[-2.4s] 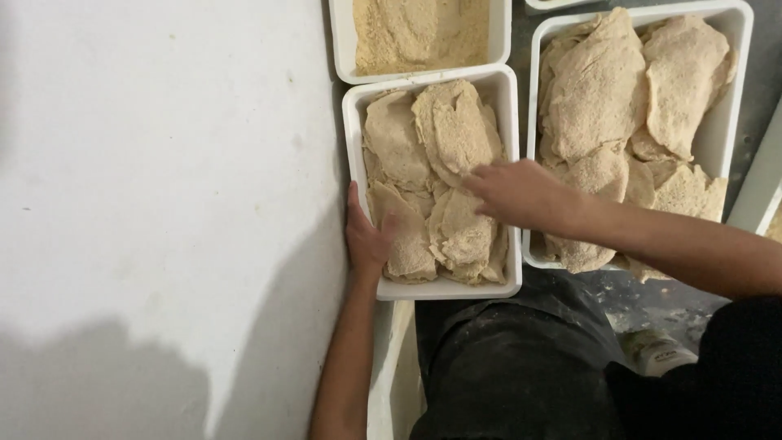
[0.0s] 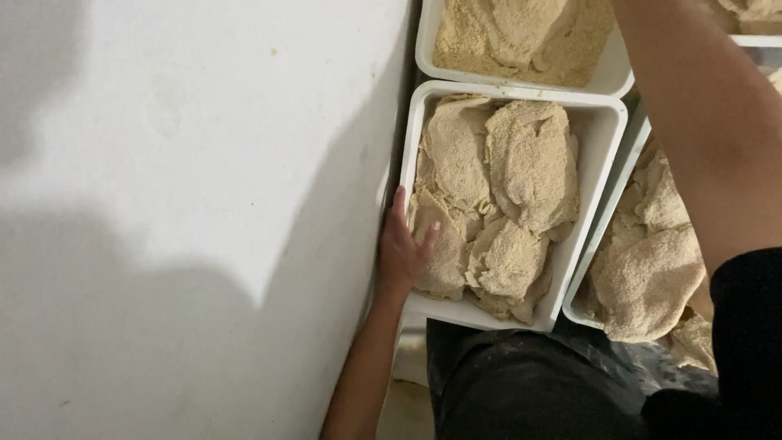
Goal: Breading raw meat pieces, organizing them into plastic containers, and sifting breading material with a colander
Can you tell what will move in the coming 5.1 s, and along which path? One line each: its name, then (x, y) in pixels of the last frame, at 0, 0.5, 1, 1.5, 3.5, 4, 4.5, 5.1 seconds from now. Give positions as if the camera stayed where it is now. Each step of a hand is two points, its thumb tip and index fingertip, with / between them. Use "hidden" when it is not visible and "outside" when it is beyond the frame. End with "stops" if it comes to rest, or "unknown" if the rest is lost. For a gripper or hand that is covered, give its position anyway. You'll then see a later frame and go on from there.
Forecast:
breaded cutlet: (523, 27) (506, 13) (573, 52) (448, 157) (458, 153) stops
breaded cutlet: hidden hidden hidden hidden hidden hidden (604, 68) (449, 241)
left hand: (437, 224)/(403, 189) (434, 218)/(401, 183) (437, 219)/(402, 181) (434, 220)/(410, 181) (441, 219)/(406, 179) (441, 221)/(405, 180) (438, 218)/(405, 181) (405, 213)/(399, 178)

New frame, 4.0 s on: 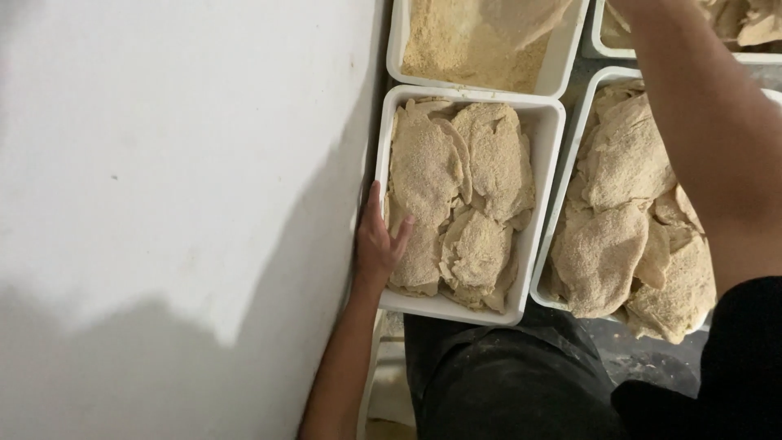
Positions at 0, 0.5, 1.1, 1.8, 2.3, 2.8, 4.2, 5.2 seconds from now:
breaded cutlet: hidden (543, 69) (421, 237) (419, 237) (422, 249) stops
white tray of breaded cutlets: (464, 204) (466, 203) (465, 205) (459, 205) (459, 226) stops
large white breading tub: (483, 44) (483, 44) (483, 44) (483, 44) outside outside outside outside
left hand: (413, 217)/(378, 181) (410, 217)/(378, 183) (378, 211)/(372, 182) (399, 209)/(376, 181) (406, 52)/(363, 50) outside outside outside

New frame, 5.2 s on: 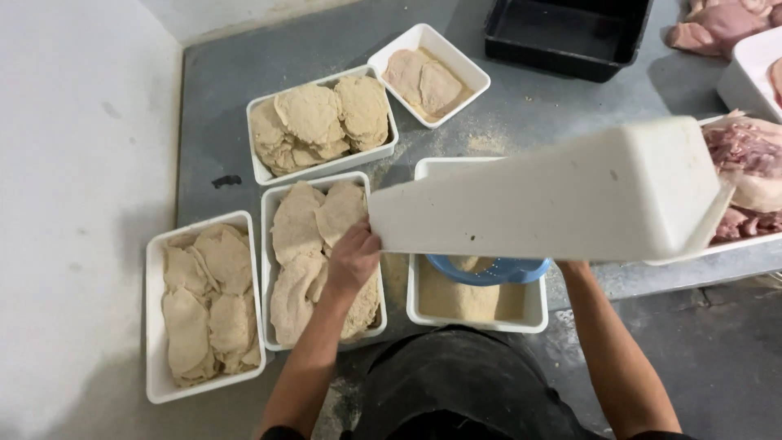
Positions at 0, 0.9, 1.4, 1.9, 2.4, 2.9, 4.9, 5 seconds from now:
white tray of breaded cutlets: (205, 306) (205, 306) (205, 306) (205, 306) (205, 306) (221, 293) hidden hidden
large white breading tub: (562, 196) (604, 246) (508, 164) (482, 215) (464, 205) (360, 256) stops
left hand: (379, 230)/(375, 241) (421, 239)/(412, 254) (401, 264)/(394, 282) (412, 297)/(397, 322) (265, 343)/(263, 341) (183, 384)/(191, 403) (204, 237)/(192, 220) (213, 248)/(196, 231)
right hand: (560, 210)/(572, 186) (593, 188)/(603, 178) (606, 186)/(597, 196) (570, 213)/(564, 207) (532, 228)/(540, 201) (378, 259)/(380, 242) (160, 148)/(180, 164) (162, 155)/(183, 173)

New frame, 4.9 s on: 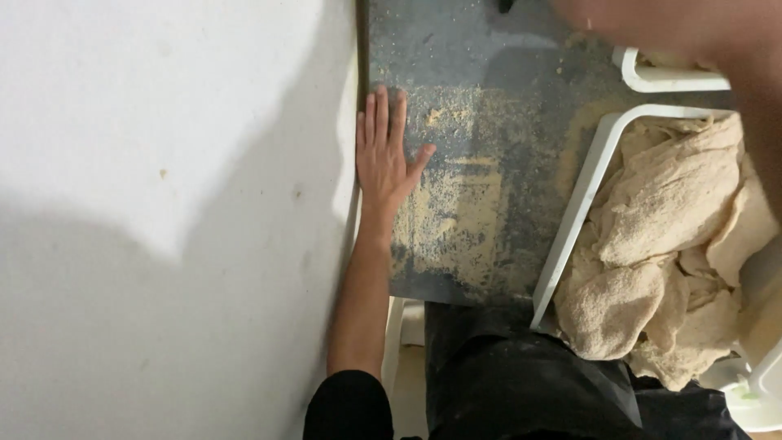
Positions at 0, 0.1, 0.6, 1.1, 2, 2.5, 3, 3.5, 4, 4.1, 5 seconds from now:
white tray heaped with large breaded cutlets: (654, 244) (654, 244) (654, 244) (654, 244) (654, 244) (654, 244) (654, 244) (654, 244) (654, 244) (668, 257) (589, 263)
left hand: (434, 148)/(400, 94) (441, 165)/(404, 114) (482, 102)/(451, 64) (434, 252)/(395, 218) (508, 230)/(468, 181) (503, 270)/(467, 233) (538, 163)/(503, 114) (568, 232)/(583, 195) (563, 267)/(556, 239) (587, 239)/(564, 232) (511, 247)/(496, 262)
right hand: (507, 2)/(476, 10) (543, 70)/(496, 63) (547, 350)/(547, 315) (513, 392)/(510, 364) (505, 418)/(501, 389) (524, 406)/(519, 384) (564, 423)/(563, 399) (566, 419)/(568, 393) (699, 407)/(713, 394) (713, 383)/(705, 373) (648, 353)/(638, 353)

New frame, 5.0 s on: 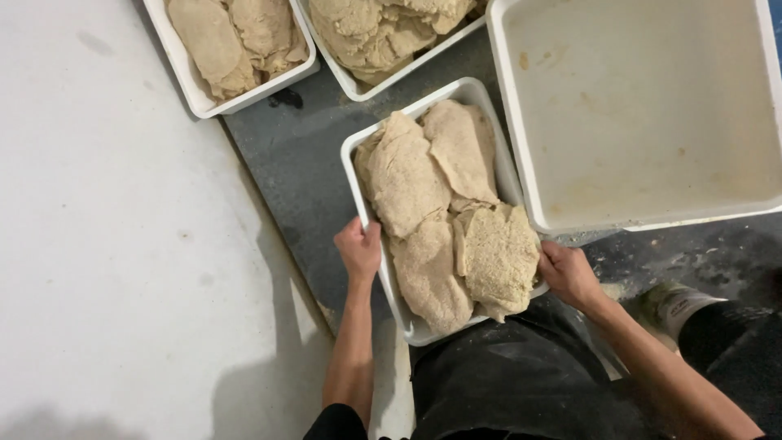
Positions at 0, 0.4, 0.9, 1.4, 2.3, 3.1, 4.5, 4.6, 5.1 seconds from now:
large white breading tub: (635, 104) (635, 104) (635, 104) (635, 104) (635, 104) (635, 104) (486, 199) (441, 202) (265, 180)
white tray heaped with large breaded cutlets: (442, 210) (329, 248) (316, 210) (311, 207) (310, 203) (311, 213) (348, 267) stops
left hand: (373, 225)/(369, 241) (260, 268)/(259, 283) (256, 235)/(256, 239) (420, 285)/(417, 270) (401, 269)/(380, 276) (410, 276)/(395, 282) (412, 280)/(414, 277) (372, 298)/(375, 294) (229, 296)/(206, 294)
right hand: (534, 253)/(535, 260) (426, 266)/(428, 276) (396, 259)/(401, 269) (415, 337)/(409, 321) (394, 202)/(394, 175) (364, 126)/(367, 109) (614, 213)/(617, 186) (627, 202)/(615, 193) (475, 309)/(453, 283)

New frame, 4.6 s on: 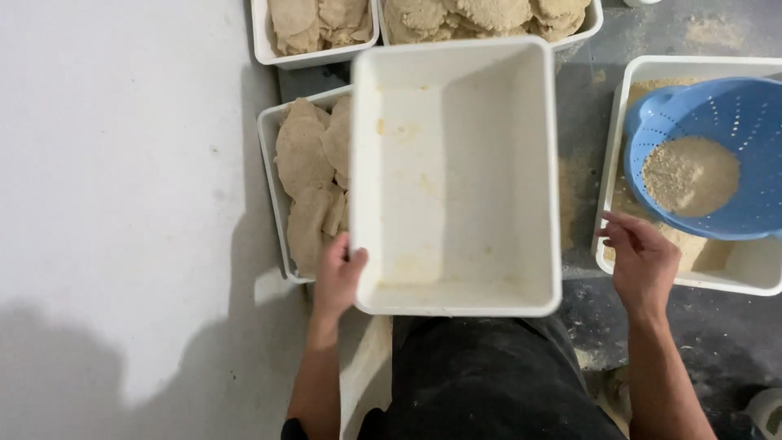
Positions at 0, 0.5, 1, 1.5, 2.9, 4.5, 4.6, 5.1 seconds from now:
large white breading tub: (455, 177) (305, 124) stops
left hand: (368, 248)/(370, 248) (239, 214)/(219, 206) (454, 174)/(426, 160) (527, 144)/(511, 100) (532, 125)/(535, 90) (639, 106)/(650, 82) (579, 104)/(581, 83) (529, 156)/(533, 146)
right hand: (615, 225)/(606, 215) (453, 300)/(440, 272) (445, 182)/(443, 154) (534, 196)/(574, 171) (496, 174)/(528, 140) unknown

